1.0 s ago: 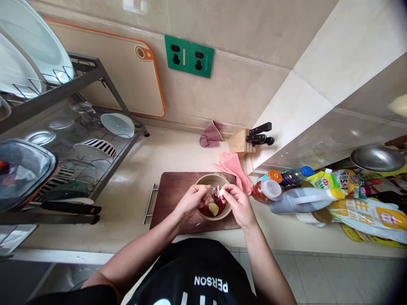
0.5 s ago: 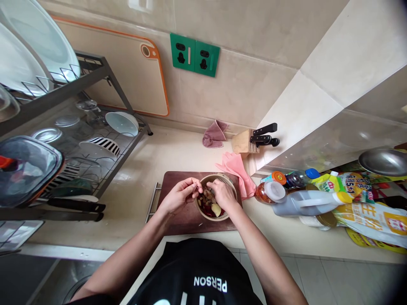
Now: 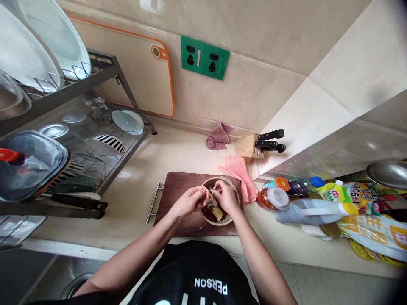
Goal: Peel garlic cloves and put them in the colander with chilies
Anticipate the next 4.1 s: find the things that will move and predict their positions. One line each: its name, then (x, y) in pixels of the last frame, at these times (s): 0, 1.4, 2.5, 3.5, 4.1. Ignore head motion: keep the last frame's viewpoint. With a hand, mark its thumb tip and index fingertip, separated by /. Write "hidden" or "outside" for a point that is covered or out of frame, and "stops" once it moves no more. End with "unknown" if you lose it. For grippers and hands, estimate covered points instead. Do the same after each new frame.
garlic clove: (212, 191) (223, 196) stops
left hand: (209, 189)/(207, 199) (225, 199)/(220, 211) stops
right hand: (215, 190)/(213, 188) (227, 199)/(223, 194) (225, 199)/(220, 195) (227, 198)/(224, 194) (228, 200)/(220, 198)

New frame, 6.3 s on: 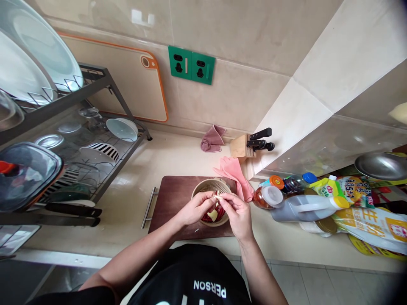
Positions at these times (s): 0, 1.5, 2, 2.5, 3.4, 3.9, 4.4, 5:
left hand: (217, 198)/(211, 208) (215, 199)/(211, 208) (214, 201)/(208, 211) (216, 201)/(208, 211) (209, 199)/(210, 202) (192, 192)/(191, 195) (205, 189)/(202, 200) (218, 202)/(212, 215)
right hand: (221, 199)/(218, 196) (218, 201)/(217, 197) (217, 201)/(213, 198) (218, 202)/(212, 201) (225, 195)/(223, 192) (216, 196)/(210, 197) (213, 196)/(215, 190) (220, 201)/(220, 198)

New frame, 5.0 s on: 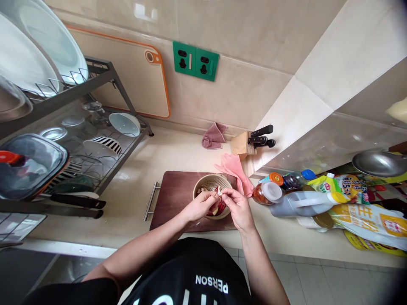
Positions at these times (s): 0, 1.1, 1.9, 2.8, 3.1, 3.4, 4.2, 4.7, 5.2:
right hand: (222, 195)/(221, 192) (217, 198)/(213, 190) (226, 192)/(227, 187) (222, 197)/(222, 194) (221, 199)/(220, 194) (220, 198)/(218, 195) (215, 200)/(215, 196) stops

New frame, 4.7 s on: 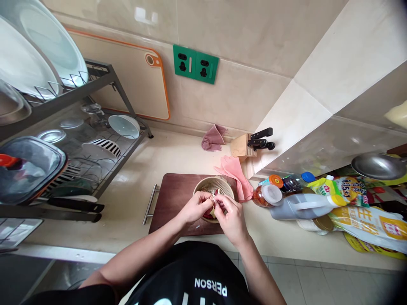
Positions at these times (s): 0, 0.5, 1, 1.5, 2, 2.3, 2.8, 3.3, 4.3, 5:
garlic clove: (214, 198) (214, 198) (218, 202) (217, 201) (226, 195) (221, 203) hidden hidden hidden hidden
garlic clove: hidden hidden hidden hidden hidden hidden hidden (214, 185) (227, 197) (225, 198)
papery garlic skins: hidden hidden hidden hidden (214, 201) (200, 193) (191, 200) (180, 215) hidden hidden
left hand: (217, 202)/(210, 210) (215, 202)/(212, 210) (218, 200)/(214, 209) (219, 196)/(213, 208) (217, 198)/(214, 200) (203, 190)/(203, 192) (193, 178)/(188, 193) (186, 173)/(184, 183) (221, 197)/(220, 201) (227, 197)/(220, 212)
right hand: (218, 203)/(212, 199) (218, 201)/(215, 199) (219, 202)/(217, 199) (218, 204)/(216, 197) (230, 195)/(228, 191) (221, 202)/(217, 201) (208, 188)/(206, 191) (213, 188)/(212, 183) (231, 196)/(230, 192) (226, 195)/(225, 199)

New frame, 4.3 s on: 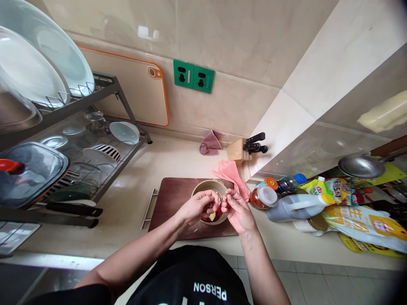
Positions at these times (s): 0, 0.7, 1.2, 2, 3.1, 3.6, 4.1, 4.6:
garlic clove: (225, 198) (223, 199) (218, 195) (223, 194) (217, 195) stops
left hand: (219, 197)/(218, 202) (224, 197)/(217, 212) (219, 196)/(212, 206) (220, 203)/(213, 214) (216, 199)/(211, 209) (213, 200)/(209, 209) (214, 201)/(207, 210) (214, 202)/(211, 210)
right hand: (228, 197)/(227, 193) (223, 196)/(222, 200) (220, 194)/(218, 197) (226, 191)/(227, 193) (219, 198)/(215, 195) (217, 199)/(213, 195) (218, 199)/(215, 199) (222, 198)/(223, 197)

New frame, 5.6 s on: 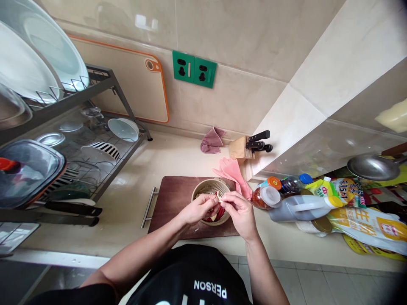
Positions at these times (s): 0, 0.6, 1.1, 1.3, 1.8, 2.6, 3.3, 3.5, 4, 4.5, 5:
left hand: (220, 198)/(213, 212) (217, 204)/(211, 215) (218, 198)/(212, 211) (216, 200)/(212, 213) (214, 199)/(208, 210) (218, 200)/(211, 211) (215, 203)/(211, 213) (213, 203)/(209, 214) (213, 206)/(209, 216) stops
right hand: (223, 202)/(220, 201) (220, 200)/(219, 199) (220, 202)/(218, 201) (219, 202)/(219, 199) (218, 202)/(218, 199) (219, 203)/(217, 201) (217, 202)/(217, 202) (219, 201)/(217, 197) (223, 197)/(221, 198) (216, 207)/(215, 200) (229, 199)/(229, 193)

